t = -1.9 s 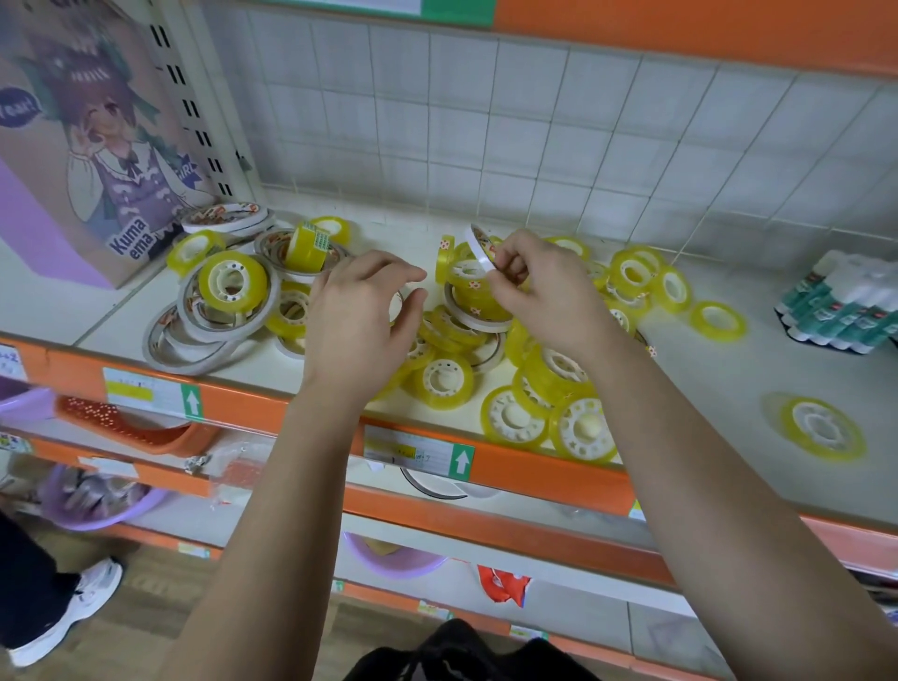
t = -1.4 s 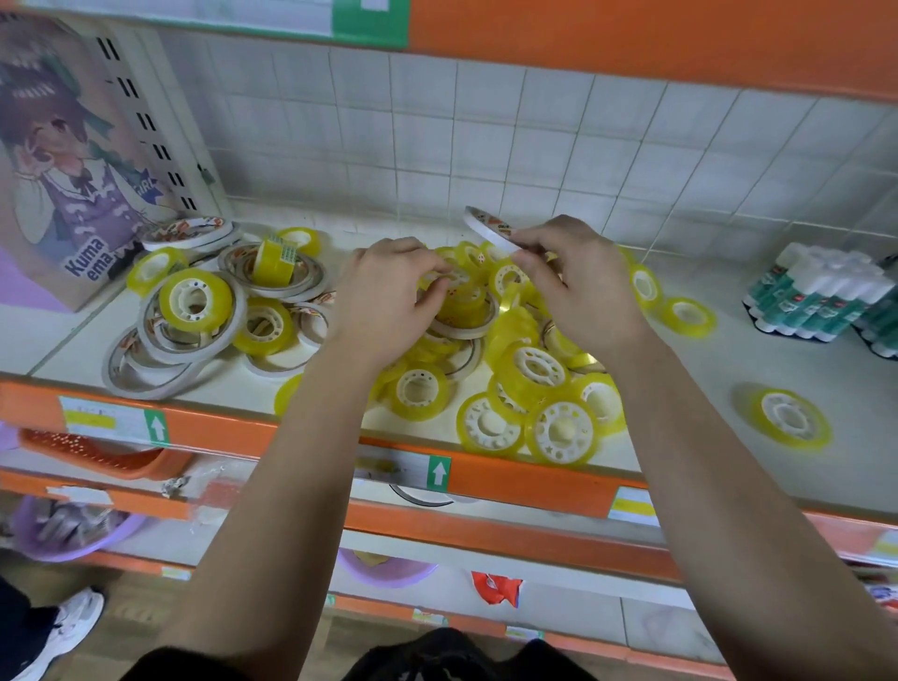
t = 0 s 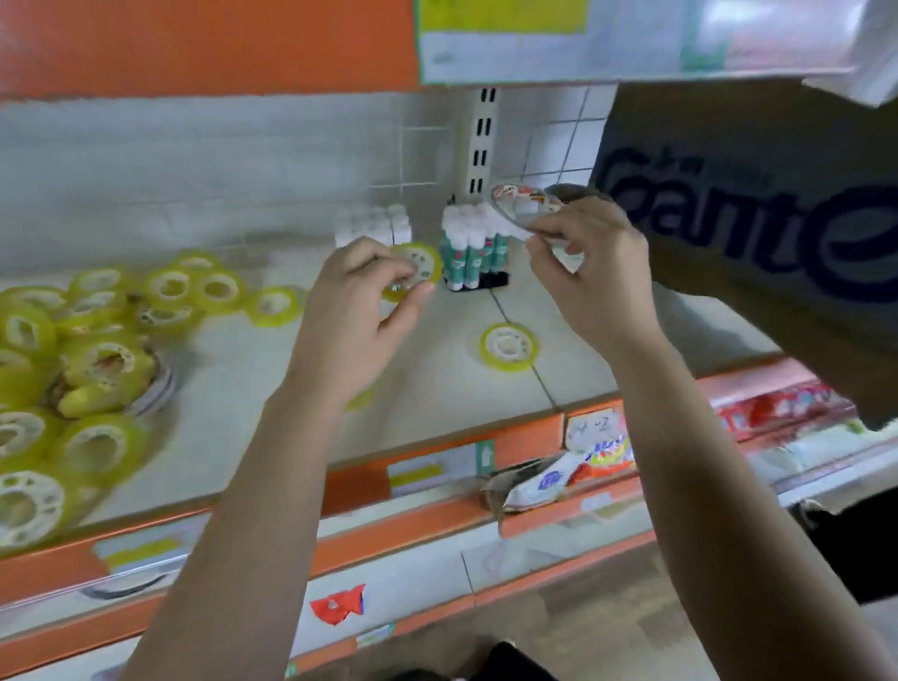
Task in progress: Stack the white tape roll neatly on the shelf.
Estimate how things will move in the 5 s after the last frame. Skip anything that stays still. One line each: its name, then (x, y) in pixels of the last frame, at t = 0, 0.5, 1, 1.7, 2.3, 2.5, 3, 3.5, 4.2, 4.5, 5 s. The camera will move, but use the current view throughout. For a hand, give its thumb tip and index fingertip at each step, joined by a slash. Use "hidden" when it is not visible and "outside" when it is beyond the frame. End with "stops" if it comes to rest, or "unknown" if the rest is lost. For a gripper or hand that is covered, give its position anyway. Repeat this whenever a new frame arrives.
white tape roll: (528, 208) (580, 194) (572, 199) (575, 198) stops
yellow tape roll with white spoked core: (413, 268) (497, 277) (487, 283) (492, 298) (508, 342) (506, 338) (506, 338) (504, 336) (500, 335) stops
left hand: (422, 282)/(405, 283) (524, 287)/(495, 285) (516, 289)/(484, 289) (522, 308)/(491, 301) (528, 362)/(511, 344) (519, 360)/(507, 339) (523, 363)/(509, 337) (525, 358)/(509, 337) (527, 361)/(499, 338) (526, 366)/(505, 332) (508, 365)/(501, 330)
right hand: (540, 236)/(536, 226) (601, 211)/(594, 206) (581, 222)/(580, 210) (587, 216)/(583, 193) (565, 308)/(552, 300) stops

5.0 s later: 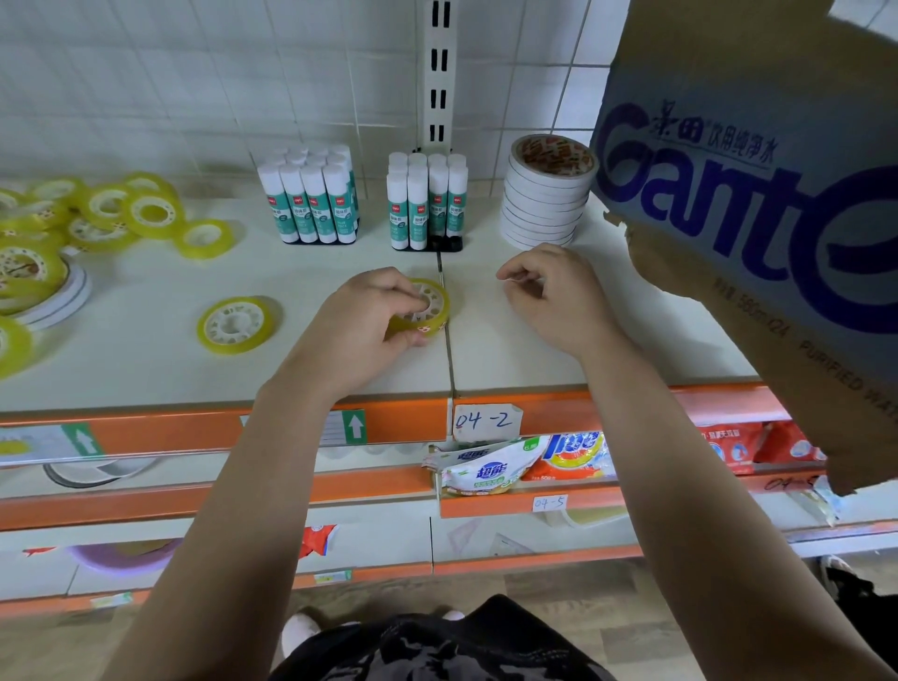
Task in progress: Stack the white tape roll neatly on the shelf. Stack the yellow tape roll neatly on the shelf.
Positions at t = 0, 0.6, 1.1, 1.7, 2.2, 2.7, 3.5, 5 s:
small yellow tape roll: hidden hidden hidden outside (0, 270) (97, 256) (151, 239) (411, 296)
small yellow tape roll: hidden hidden hidden hidden outside (9, 253) (32, 234) (322, 281)
left hand: (422, 337)/(426, 297) (238, 265)/(226, 241) outside outside outside (15, 254)/(20, 254) (58, 268)/(53, 246) (354, 302)/(339, 284)
right hand: (514, 288)/(499, 279) (333, 222)/(317, 208) (11, 255)/(11, 248) outside/(3, 300) outside/(16, 275) (76, 257)/(100, 264) (130, 250)/(151, 250) (408, 315)/(416, 303)

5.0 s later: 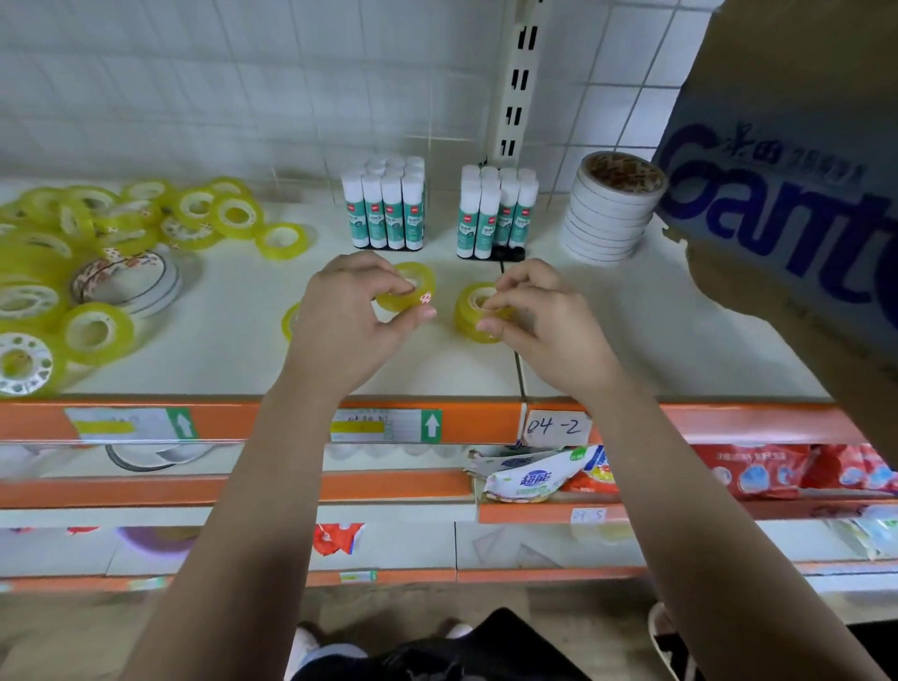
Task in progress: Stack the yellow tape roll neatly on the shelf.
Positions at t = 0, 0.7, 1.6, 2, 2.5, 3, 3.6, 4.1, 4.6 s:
small yellow tape roll: (483, 303) (483, 304) (482, 276) (576, 300) (582, 315) (581, 316) (579, 317) hidden hidden
small yellow tape roll: (406, 285) (397, 287) (370, 270) (444, 278) (464, 287) (485, 299) (482, 300) (579, 302) (578, 312)
left hand: (437, 307)/(418, 289) (426, 310)/(408, 291) (396, 294)/(376, 271) (464, 299)/(453, 280) (479, 309)/(475, 290) (504, 325)/(491, 300) (504, 320)/(494, 301) (602, 332)/(585, 312) (606, 343)/(588, 321)
right hand: (481, 321)/(486, 310) (480, 330)/(483, 312) (477, 302)/(484, 288) (565, 320)/(571, 307) (572, 333)/(574, 319) (570, 321)/(574, 316) (587, 307)/(584, 310) (647, 309)/(634, 300) (645, 313)/(632, 304)

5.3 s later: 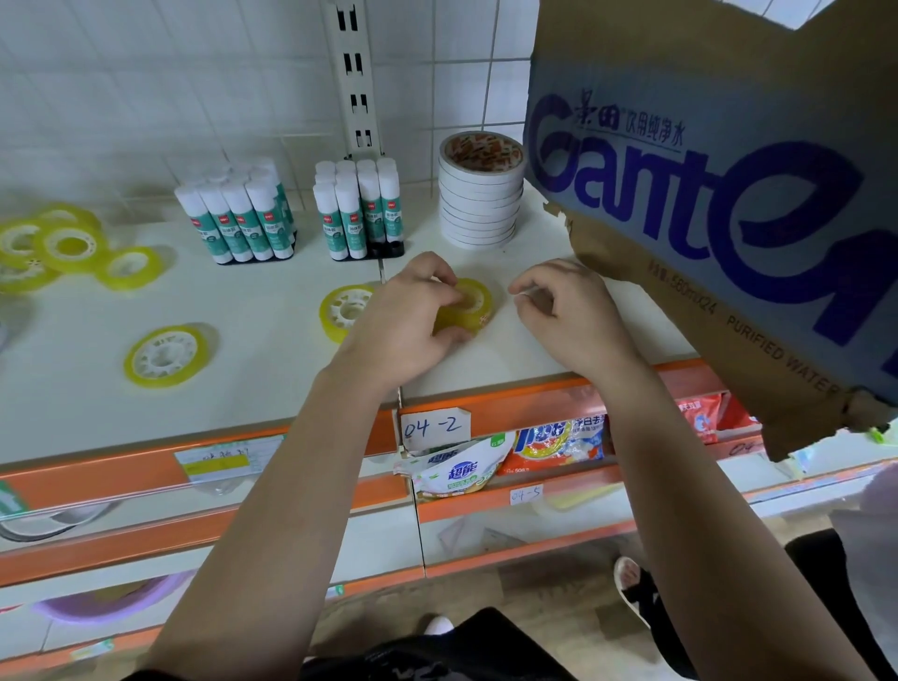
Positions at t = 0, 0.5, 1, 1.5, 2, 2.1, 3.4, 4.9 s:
small yellow tape roll: outside outside outside outside outside outside outside (472, 291)
yellow tape roll with white spoked core: outside outside outside outside outside outside outside (324, 303)
left hand: (470, 331)/(464, 295) (469, 333)/(464, 286) (191, 300)/(189, 289) outside outside outside outside (336, 328)/(331, 318)
right hand: (521, 296)/(512, 288) (523, 284)/(511, 273) (280, 257)/(263, 244) outside outside outside outside (471, 316)/(474, 299)

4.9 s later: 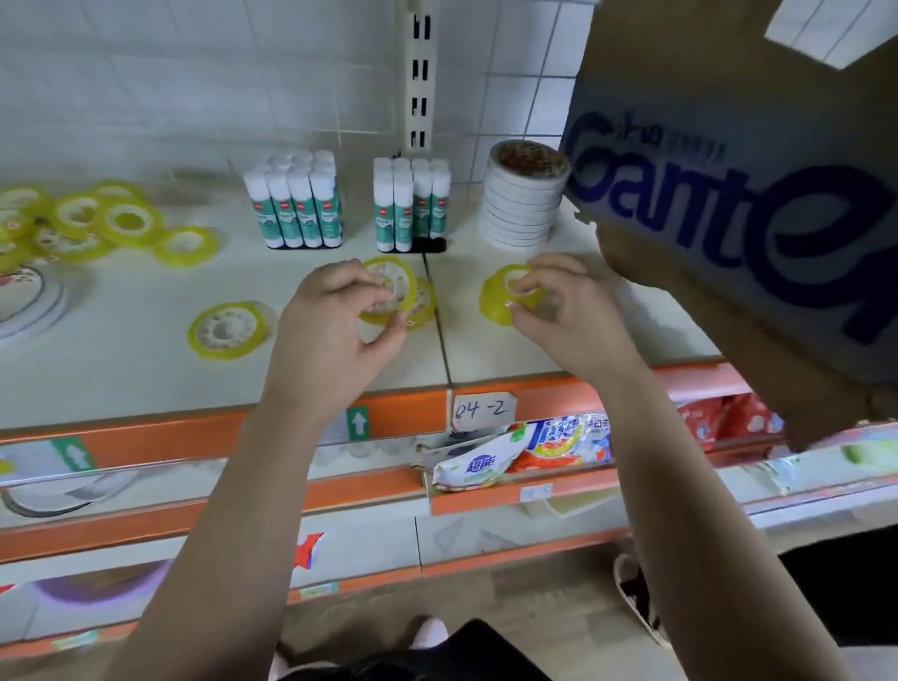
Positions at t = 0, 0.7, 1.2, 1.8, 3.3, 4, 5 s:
yellow tape roll with white spoked core: (386, 288) (386, 287) (404, 285) (407, 291) (401, 293) stops
left hand: (403, 310)/(390, 302) (402, 312)/(390, 299) (420, 303)/(403, 297) (423, 314)/(406, 296) (411, 308)/(394, 276) outside outside
right hand: (515, 310)/(518, 294) (496, 320)/(500, 295) (486, 313)/(496, 289) (490, 308)/(512, 287) (498, 263)/(505, 261) (35, 283)/(39, 274) outside

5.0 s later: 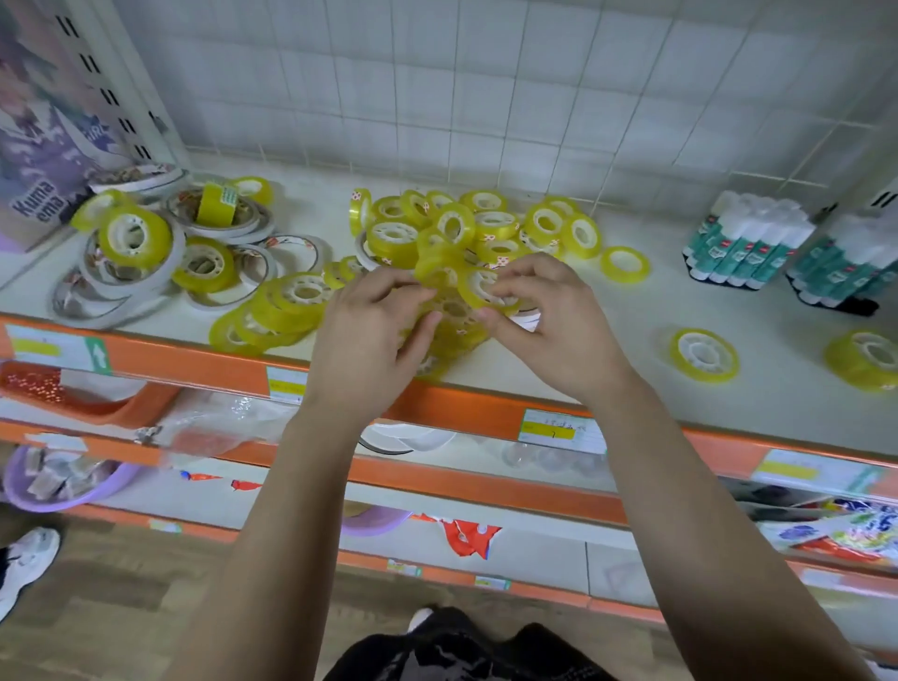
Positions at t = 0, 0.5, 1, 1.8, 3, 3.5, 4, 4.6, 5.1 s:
yellow tape roll with white spoked core: (488, 288) (570, 297) (716, 307) outside (891, 348) (887, 348) (883, 348) outside hidden
yellow tape roll with white spoked core: (449, 315) (465, 311) (618, 303) (866, 350) (826, 338) (826, 339) (825, 341) outside outside
left hand: (431, 308)/(428, 293) (483, 329)/(456, 320) (637, 325)/(603, 313) (892, 373)/(839, 356) (858, 358)/(801, 343) (858, 361)/(798, 345) (855, 362)/(797, 347) outside/(872, 335) outside/(877, 347)
right hand: (477, 309)/(483, 298) (559, 311)/(563, 302) (703, 329)/(706, 317) outside (887, 374)/(875, 355) (877, 376)/(870, 354) (874, 373)/(873, 351) outside outside

